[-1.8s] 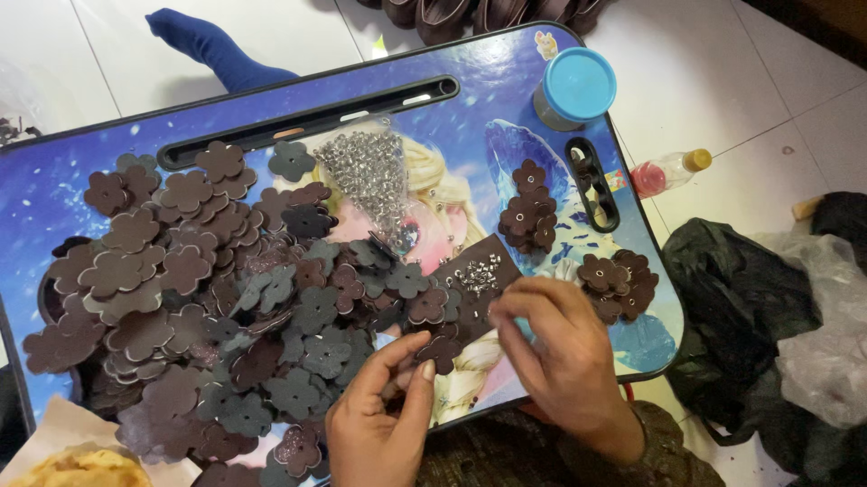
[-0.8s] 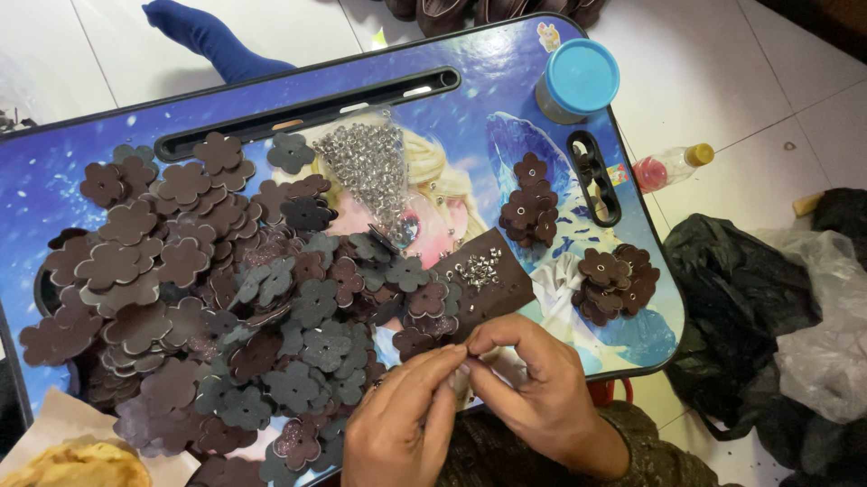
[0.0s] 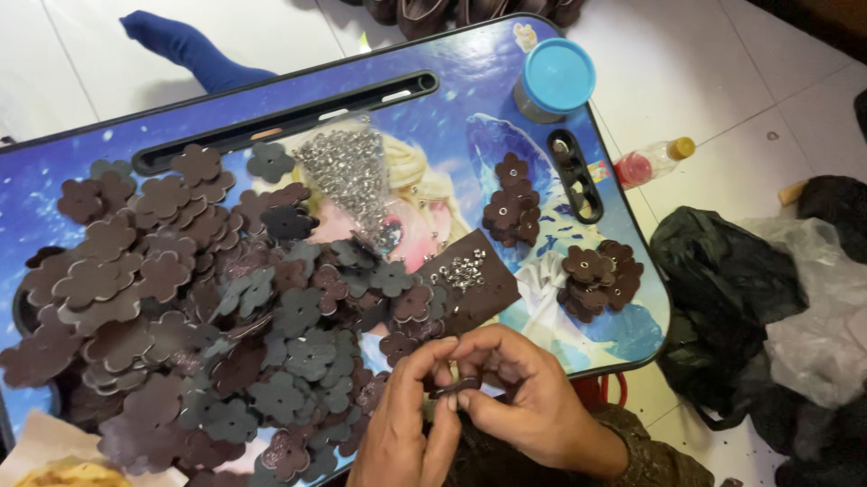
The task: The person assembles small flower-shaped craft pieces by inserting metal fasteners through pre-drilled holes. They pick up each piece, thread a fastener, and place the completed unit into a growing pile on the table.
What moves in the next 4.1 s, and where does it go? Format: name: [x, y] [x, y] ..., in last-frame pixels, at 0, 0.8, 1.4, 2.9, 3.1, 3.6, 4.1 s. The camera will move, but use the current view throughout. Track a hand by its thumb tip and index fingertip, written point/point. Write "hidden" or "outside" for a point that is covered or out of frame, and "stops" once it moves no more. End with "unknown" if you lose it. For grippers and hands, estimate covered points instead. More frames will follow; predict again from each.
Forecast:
brown leather flower piece: [457, 387] [576, 301] hidden [581, 301] stops
brown leather flower piece: hidden [396, 391] [398, 391] [432, 352] stops
left hand: [449, 401]/[443, 341] [381, 367]/[376, 340] [395, 361]/[377, 346] [416, 374]/[388, 334] [416, 372]/[395, 333] [419, 375]/[402, 326] [413, 363]/[418, 329]
right hand: [465, 400]/[454, 356] [587, 315]/[602, 289] [513, 300]/[519, 282] [496, 364]/[477, 296] [479, 368]/[469, 330] [500, 349]/[495, 337] [495, 356]/[485, 345]

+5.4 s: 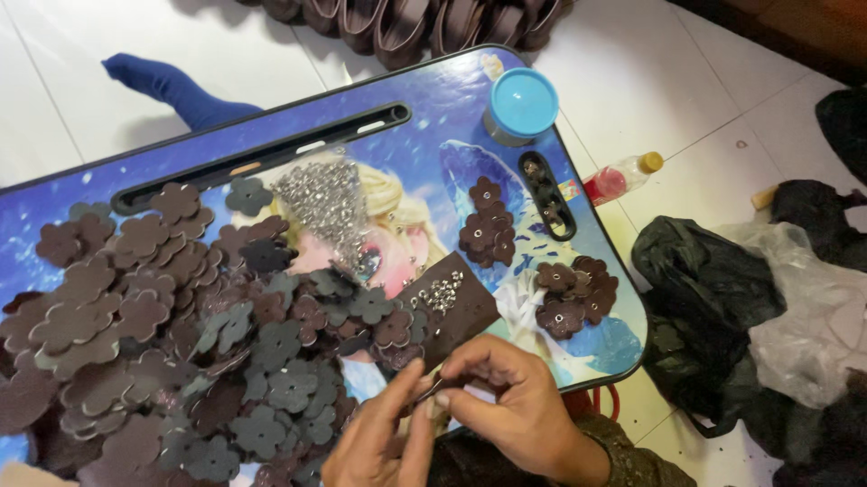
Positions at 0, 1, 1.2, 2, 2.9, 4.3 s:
brown leather flower piece: [431, 390] [432, 377] [427, 363] [431, 366] [436, 378] [577, 329]
left hand: [421, 404]/[411, 361] [418, 393]/[373, 346] [403, 381]/[372, 333] [415, 385]/[385, 337] [418, 388]/[380, 348] [335, 412]/[327, 388]
right hand: [451, 401]/[452, 377] [479, 374]/[463, 326] [475, 374]/[461, 322] [470, 375]/[458, 322] [455, 393]/[450, 334] [601, 333]/[610, 288]

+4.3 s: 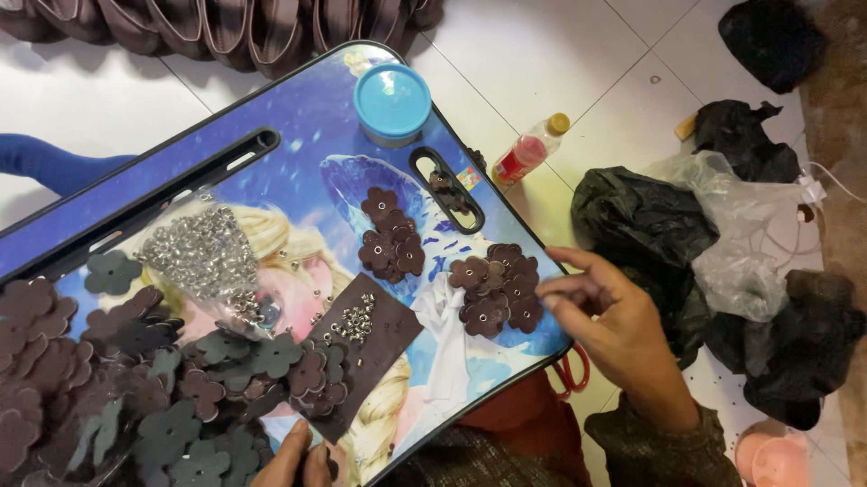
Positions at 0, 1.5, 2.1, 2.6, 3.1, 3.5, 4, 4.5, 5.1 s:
brown leather flower piece: hidden hidden hidden hidden hidden [349, 399] [368, 406] [366, 398] [370, 396]
gray leather flower piece: hidden hidden [346, 365] [337, 370] [329, 375] stops
left hand: [319, 442]/[305, 421] [347, 433]/[326, 414] [349, 395]/[336, 372] [347, 396]/[310, 368] [339, 400]/[324, 388] [368, 423]/[363, 402] [357, 421]/[349, 412] [366, 412]/[334, 379] [372, 418]/[348, 384]
right hand: [551, 304]/[551, 257] [390, 354]/[388, 344] [394, 354]/[394, 344] [394, 358]/[394, 346] [395, 359]/[392, 349] [402, 412]/[394, 404] [406, 375]/[407, 363] [401, 402]/[396, 394] [399, 402]/[396, 391]

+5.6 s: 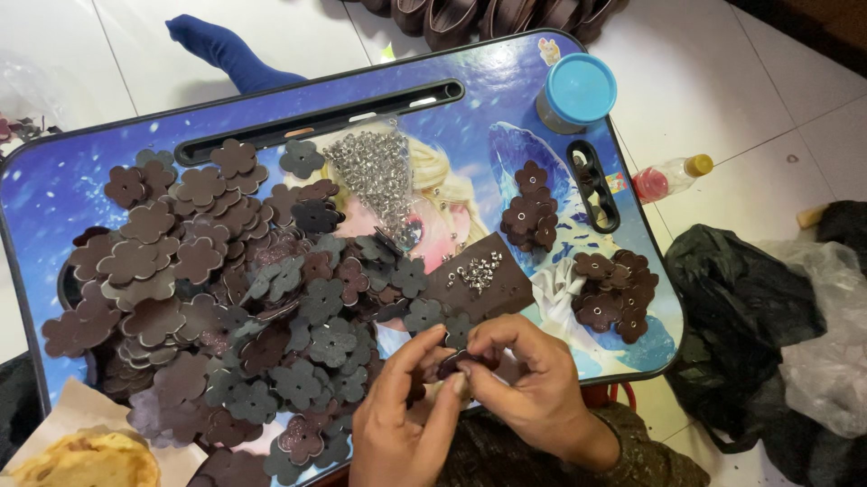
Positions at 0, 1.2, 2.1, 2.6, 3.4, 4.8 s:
brown leather flower piece: [455, 361] [580, 326] [592, 309] stops
left hand: [449, 378]/[431, 330] [430, 360]/[432, 336] [418, 359]/[394, 308] [421, 363]/[395, 308] [438, 362]/[423, 321] [445, 365]/[443, 340]
right hand: [469, 371]/[477, 347] [586, 342]/[607, 290] [489, 295]/[492, 283] [488, 306]/[487, 288] [472, 371]/[479, 355] [471, 364]/[468, 353]

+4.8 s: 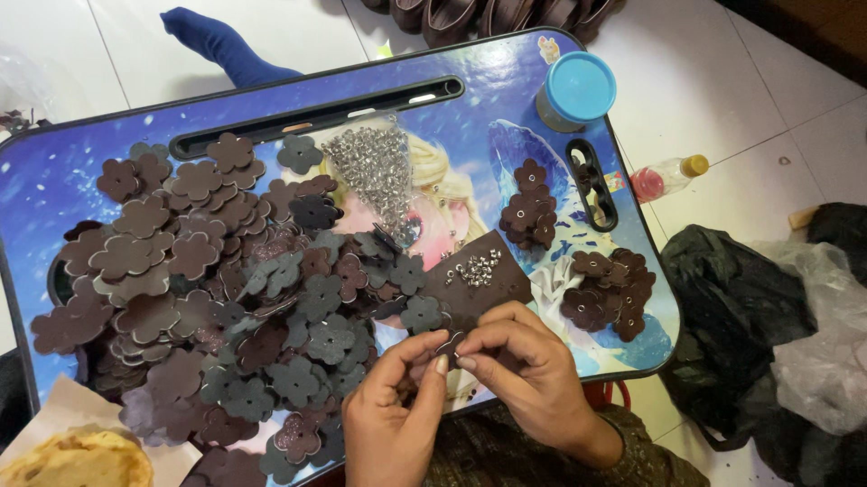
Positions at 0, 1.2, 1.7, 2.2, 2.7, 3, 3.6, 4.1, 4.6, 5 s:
brown leather flower piece: [451, 345] [454, 362] [458, 385] [529, 262] [544, 231] stops
brown leather flower piece: hidden hidden hidden hidden [433, 335] [434, 336] [443, 346] [450, 347] [458, 350] [455, 359]
left hand: [442, 364]/[440, 338] [452, 380]/[442, 343] [445, 399]/[450, 366] [413, 354]/[405, 325] [423, 341]/[408, 309] [410, 335]/[404, 315] [429, 358]/[421, 324] [437, 363]/[428, 329] [444, 369]/[442, 336] [443, 368]/[433, 322]
right hand: [468, 362]/[465, 351] [476, 377]/[469, 341] [472, 392]/[459, 354] [543, 276]/[551, 243] [529, 263]/[537, 244] [485, 298]/[488, 284] [485, 332]/[483, 317] [466, 361]/[463, 344] [467, 362]/[469, 329] [474, 366]/[466, 335]

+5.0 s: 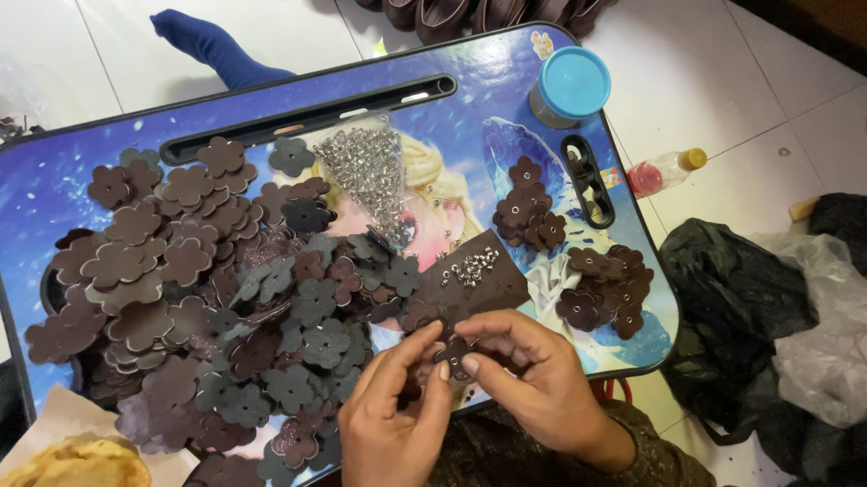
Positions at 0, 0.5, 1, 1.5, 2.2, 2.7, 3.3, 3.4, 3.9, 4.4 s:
brown leather flower piece: [454, 358] [463, 376] [473, 355] [546, 226] stops
brown leather flower piece: hidden hidden hidden [432, 332] [432, 347] [439, 346] [440, 346] [440, 346] [446, 351] [448, 358]
left hand: [442, 368]/[431, 323] [456, 390]/[437, 330] [444, 376]/[428, 320] [428, 347]/[408, 310] [423, 361]/[408, 339] [427, 361]/[405, 311] [429, 361]/[413, 317] [431, 362]/[417, 318] [431, 365]/[426, 324] [439, 370]/[405, 309]
right hand: [474, 366]/[465, 334] [475, 384]/[460, 338] [490, 352]/[474, 302] [546, 237]/[551, 218] [498, 308]/[501, 291] [491, 292]/[493, 280] [461, 356]/[460, 340] [459, 357]/[461, 341] [460, 360]/[470, 335] [470, 364]/[459, 342]

